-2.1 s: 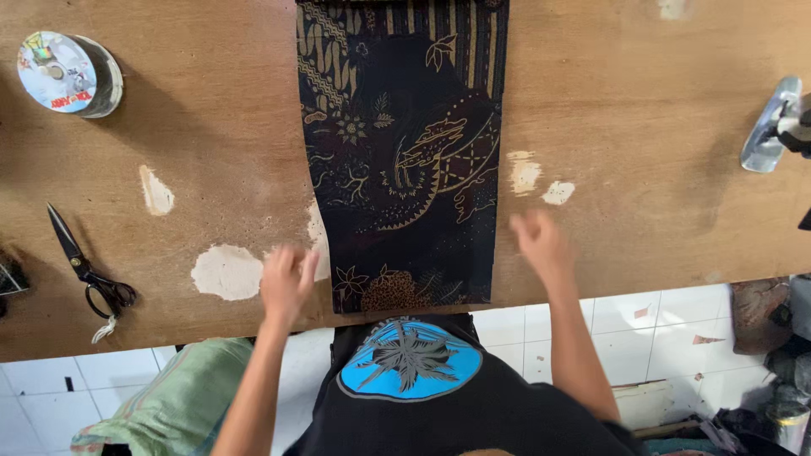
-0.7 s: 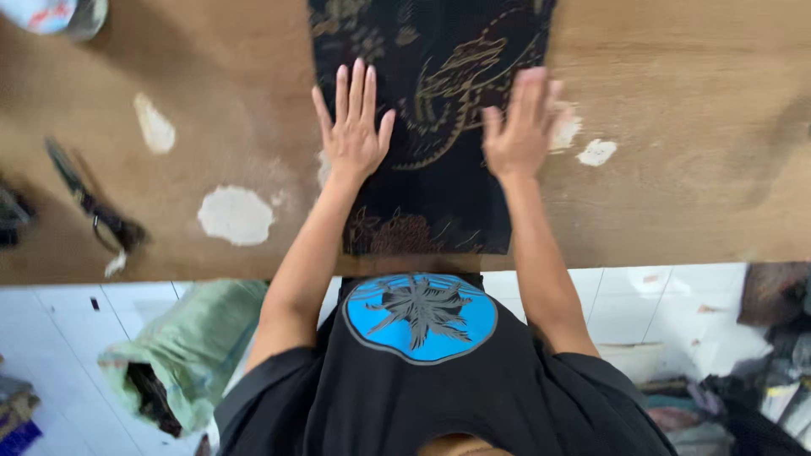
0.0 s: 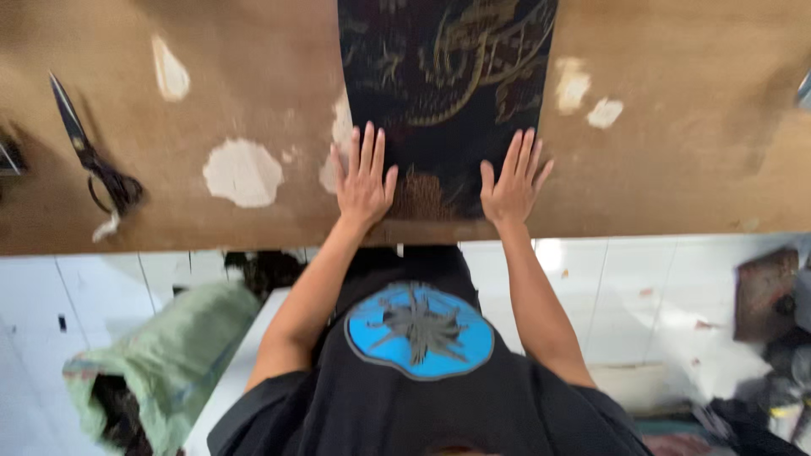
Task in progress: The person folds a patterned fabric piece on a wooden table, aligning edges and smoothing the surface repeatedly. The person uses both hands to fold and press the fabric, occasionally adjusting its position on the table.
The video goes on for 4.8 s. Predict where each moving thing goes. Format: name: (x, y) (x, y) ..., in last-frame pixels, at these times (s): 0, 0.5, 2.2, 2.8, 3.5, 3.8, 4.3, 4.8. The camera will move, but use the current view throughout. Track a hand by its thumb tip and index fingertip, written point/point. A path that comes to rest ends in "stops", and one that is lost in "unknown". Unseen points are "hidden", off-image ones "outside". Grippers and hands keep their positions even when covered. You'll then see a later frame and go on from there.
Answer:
black patterned batik fabric: (444, 82) (444, 82) (493, 26) (457, 160) (431, 162) (431, 165) (422, 173) (421, 179)
left hand: (396, 160)/(379, 123) (363, 154)/(331, 121) unknown
right hand: (483, 151)/(520, 119) (605, 127)/(652, 109) outside (576, 167)/(579, 154) (498, 187)/(506, 192) (492, 194)/(512, 182) (467, 207)/(472, 191) (454, 218)/(460, 193)

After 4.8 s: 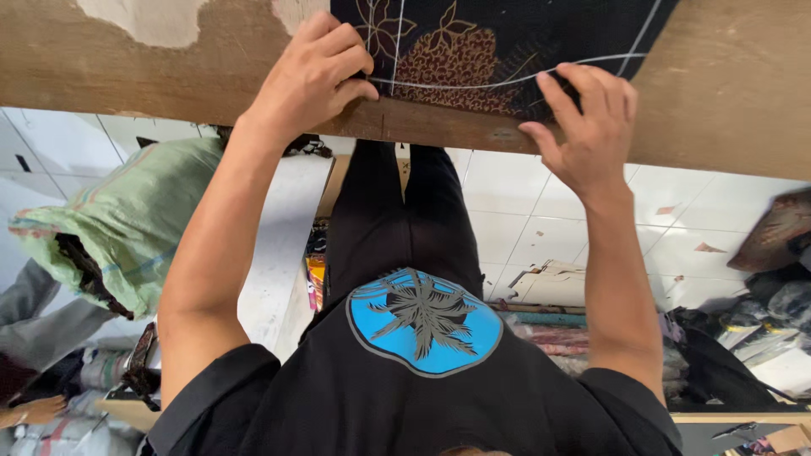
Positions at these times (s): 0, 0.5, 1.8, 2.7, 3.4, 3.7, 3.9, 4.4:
black patterned batik fabric: (488, 48) (493, 61) (502, 60) (495, 60) (501, 58) stops
left hand: (373, 91)/(360, 73) (379, 81)/(368, 75) (377, 102)/(360, 89) (353, 94)/(364, 78) (364, 98)/(357, 84) (378, 98)/(358, 92) (375, 92)/(358, 90) (371, 84)/(364, 78)
right hand: (522, 124)/(545, 82) (558, 118)/(554, 96) (593, 121)/(572, 110) (579, 120)/(569, 114) (572, 115)/(562, 116) (570, 115)/(560, 113) (571, 120)/(561, 113) (554, 114)/(573, 115)

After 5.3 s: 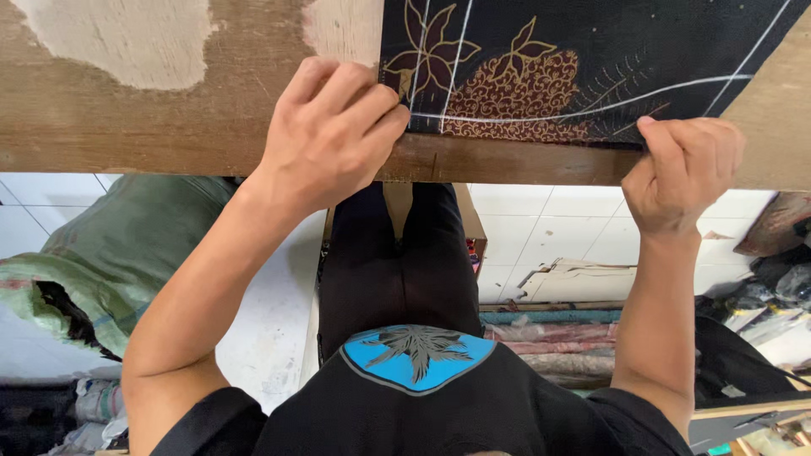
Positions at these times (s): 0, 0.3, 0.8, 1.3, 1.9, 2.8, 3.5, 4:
left hand: (381, 123)/(389, 114) (397, 120)/(383, 126) (389, 117)/(382, 115) (389, 116)/(389, 112) (388, 119)/(388, 124) (395, 127)/(384, 135) (390, 111)/(391, 105) (378, 132)/(393, 123)
right hand: (661, 133)/(642, 125) (655, 143)/(637, 128) (605, 147)/(627, 140) (626, 122)/(638, 135) (630, 136)/(638, 148) (622, 135)/(635, 153) (637, 139)/(638, 131) (670, 153)/(651, 149)

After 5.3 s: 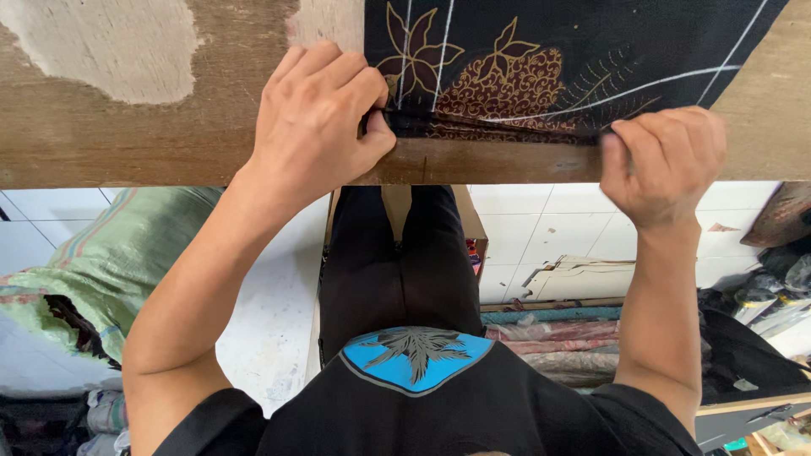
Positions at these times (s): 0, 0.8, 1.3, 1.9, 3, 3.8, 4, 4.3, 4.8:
left hand: (366, 116)/(363, 112) (368, 121)/(375, 117) (373, 120)/(364, 129) (366, 116)/(364, 118) (369, 126)/(369, 124) (374, 117)/(370, 117) (380, 115)/(376, 107) (377, 113)/(380, 107) (369, 122)/(373, 119)
right hand: (607, 130)/(621, 129) (636, 128)/(620, 130) (636, 137)/(617, 129) (577, 148)/(612, 127) (622, 125)/(605, 126) (584, 143)/(603, 128) (592, 124)/(612, 122) (622, 122)/(622, 118) (629, 131)/(617, 131)

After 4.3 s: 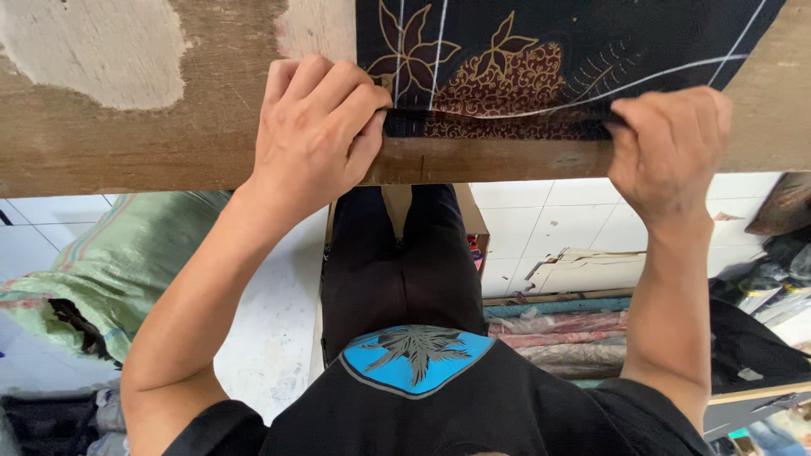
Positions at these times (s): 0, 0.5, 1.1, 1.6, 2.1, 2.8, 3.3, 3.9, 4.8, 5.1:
left hand: (374, 114)/(377, 108) (367, 123)/(371, 120) (362, 121)/(356, 124) (355, 116)/(359, 117) (375, 126)/(370, 112) (357, 116)/(371, 111) (361, 120)/(371, 116) (373, 114)/(367, 122) (368, 117)/(375, 109) (362, 121)/(373, 118)
right hand: (627, 119)/(627, 116) (634, 128)/(622, 128) (625, 129)/(619, 129) (629, 129)/(620, 128) (620, 115)/(637, 126) (635, 125)/(616, 130) (647, 125)/(629, 126) (627, 131)/(617, 126) (625, 123)/(624, 120) (638, 133)/(626, 131)

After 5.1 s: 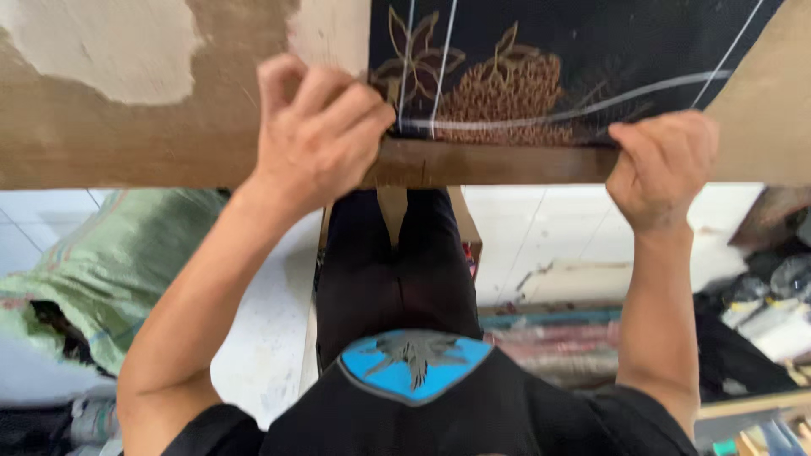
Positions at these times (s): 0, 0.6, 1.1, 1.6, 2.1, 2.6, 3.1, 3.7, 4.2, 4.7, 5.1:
black patterned batik fabric: (551, 68) (560, 67) (552, 68) (559, 64) (559, 72) (549, 66) (542, 42) outside stops
left hand: (367, 120)/(378, 117) (371, 111)/(369, 123) (373, 116)/(374, 110) (371, 119)/(384, 111) (385, 115)/(383, 105) (387, 111)/(386, 94) (388, 112)/(373, 93) (496, 95)/(523, 17) (484, 133)/(483, 45) (495, 32)/outside unknown
right hand: (635, 139)/(624, 136) (630, 136)/(620, 134) (591, 135)/(611, 131) (621, 138)/(613, 138) (587, 146)/(603, 136) (601, 123)/(612, 119) (605, 121)/(607, 120) (711, 100)/outside (636, 119)/(735, 56) (768, 21)/outside unknown

